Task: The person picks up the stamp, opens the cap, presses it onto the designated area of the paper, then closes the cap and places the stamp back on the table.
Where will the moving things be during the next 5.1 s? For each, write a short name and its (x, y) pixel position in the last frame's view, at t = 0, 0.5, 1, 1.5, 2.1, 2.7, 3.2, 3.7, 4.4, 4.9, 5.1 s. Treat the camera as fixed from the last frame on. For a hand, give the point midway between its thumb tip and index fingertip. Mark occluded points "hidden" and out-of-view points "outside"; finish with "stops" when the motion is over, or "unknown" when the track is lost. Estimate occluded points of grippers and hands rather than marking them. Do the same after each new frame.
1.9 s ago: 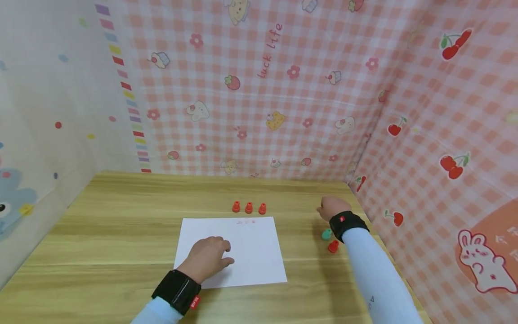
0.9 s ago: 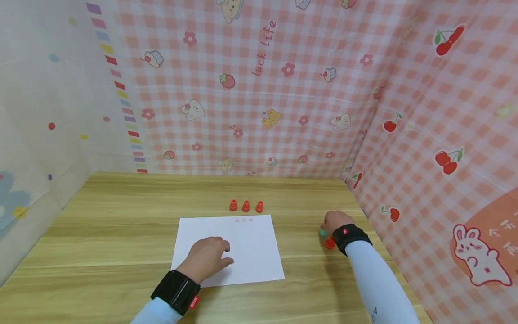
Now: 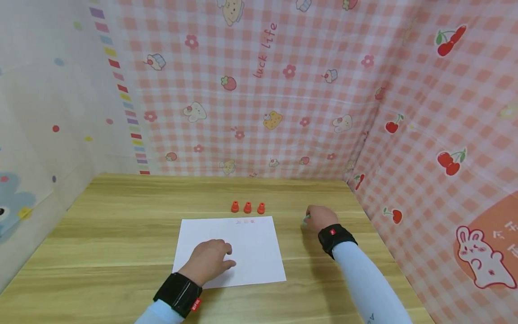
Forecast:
teal stamp: (306, 219) (286, 220) (266, 231) (249, 242) (240, 244) (242, 243) (240, 243) (240, 242) (239, 237) (244, 236) (246, 235)
teal stamp cap: (304, 222) (283, 223) (263, 232) (245, 242) (236, 245) (239, 243) (236, 243) (237, 241) (235, 237) stops
left hand: (233, 257) (233, 256) (235, 250) (237, 246) (240, 242) (242, 241) (241, 243) (242, 239) (238, 235) (236, 232) (235, 232)
right hand: (302, 216) (283, 218) (265, 226) (249, 236) (241, 239) (241, 237) (239, 237) (241, 235) (241, 231) (245, 229) (247, 229)

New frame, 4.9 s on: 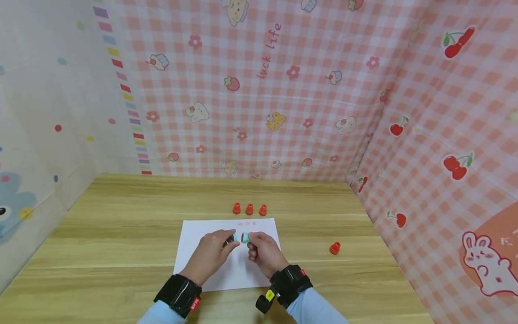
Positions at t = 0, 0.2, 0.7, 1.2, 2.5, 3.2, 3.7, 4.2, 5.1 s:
teal stamp: (246, 238) (248, 237) (261, 231) (268, 225) (261, 219) stops
right hand: (247, 231) (249, 231) (260, 225) (265, 219) (258, 216) stops

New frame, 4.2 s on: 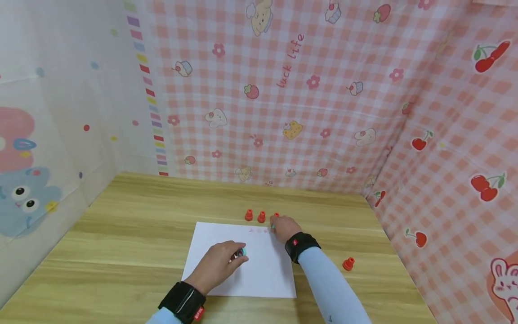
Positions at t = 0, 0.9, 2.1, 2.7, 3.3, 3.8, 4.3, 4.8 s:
teal stamp: (274, 227) (273, 227) (272, 226) (280, 221) (287, 219) (276, 234) (264, 245) (259, 248)
right hand: (269, 226) (269, 226) (269, 225) (276, 218) (283, 215) (276, 228) (264, 239) (260, 242)

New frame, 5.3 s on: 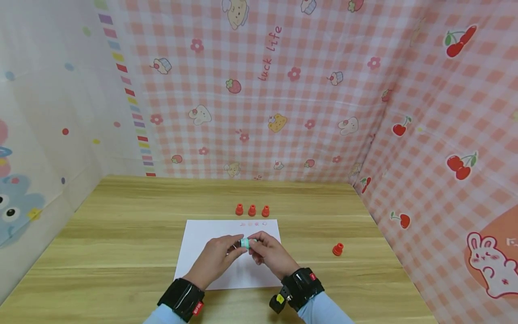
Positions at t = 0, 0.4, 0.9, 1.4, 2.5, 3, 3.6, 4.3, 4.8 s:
teal stamp: (247, 243) (247, 243) (246, 243) (244, 243) (269, 223) (279, 213) stops
teal stamp cap: (243, 243) (244, 243) (243, 243) (240, 244) (265, 226) (278, 217) hidden hidden (278, 215)
left hand: (246, 239) (247, 240) (248, 241) (245, 240) (237, 247) (227, 261) stops
right hand: (247, 237) (247, 237) (247, 238) (244, 237) (266, 219) (276, 211) (277, 208) stops

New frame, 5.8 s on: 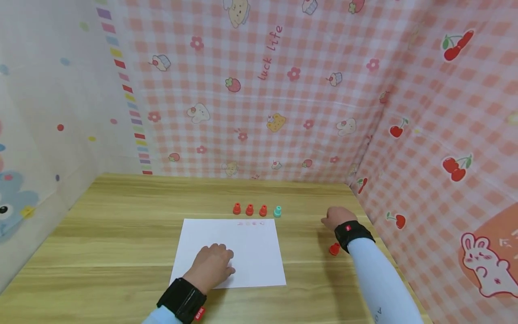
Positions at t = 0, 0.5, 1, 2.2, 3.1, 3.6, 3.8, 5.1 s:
red stamp: (334, 248) (334, 248) (335, 251) (289, 229) (251, 235) (239, 244) stops
red stamp cap: (333, 252) (333, 252) (334, 253) (286, 230) (247, 236) (236, 244) stops
left hand: (232, 263) (234, 264) (235, 264) (236, 263) (238, 247) (239, 240) stops
right hand: (322, 220) (330, 236) (327, 245) (286, 224) (250, 230) (240, 237) (239, 239) (241, 234)

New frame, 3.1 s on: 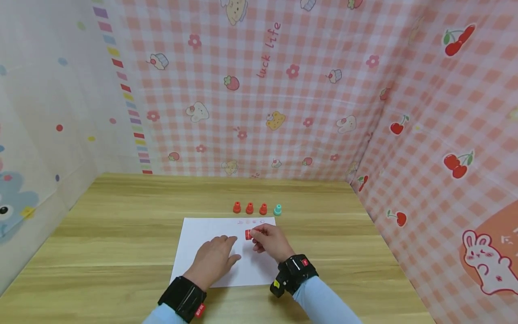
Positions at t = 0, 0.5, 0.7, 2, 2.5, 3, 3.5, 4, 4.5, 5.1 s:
red stamp: (250, 234) (239, 243) (239, 243) (239, 240) (247, 236) (260, 230) (274, 220) (274, 218) (271, 217) (267, 218)
red stamp cap: (247, 235) (236, 243) (235, 243) (235, 240) (233, 239) (235, 240) stops
right hand: (249, 229) (239, 236) (239, 237) (241, 233) (247, 230) (259, 224) (272, 216) (271, 215) (268, 214) (266, 215)

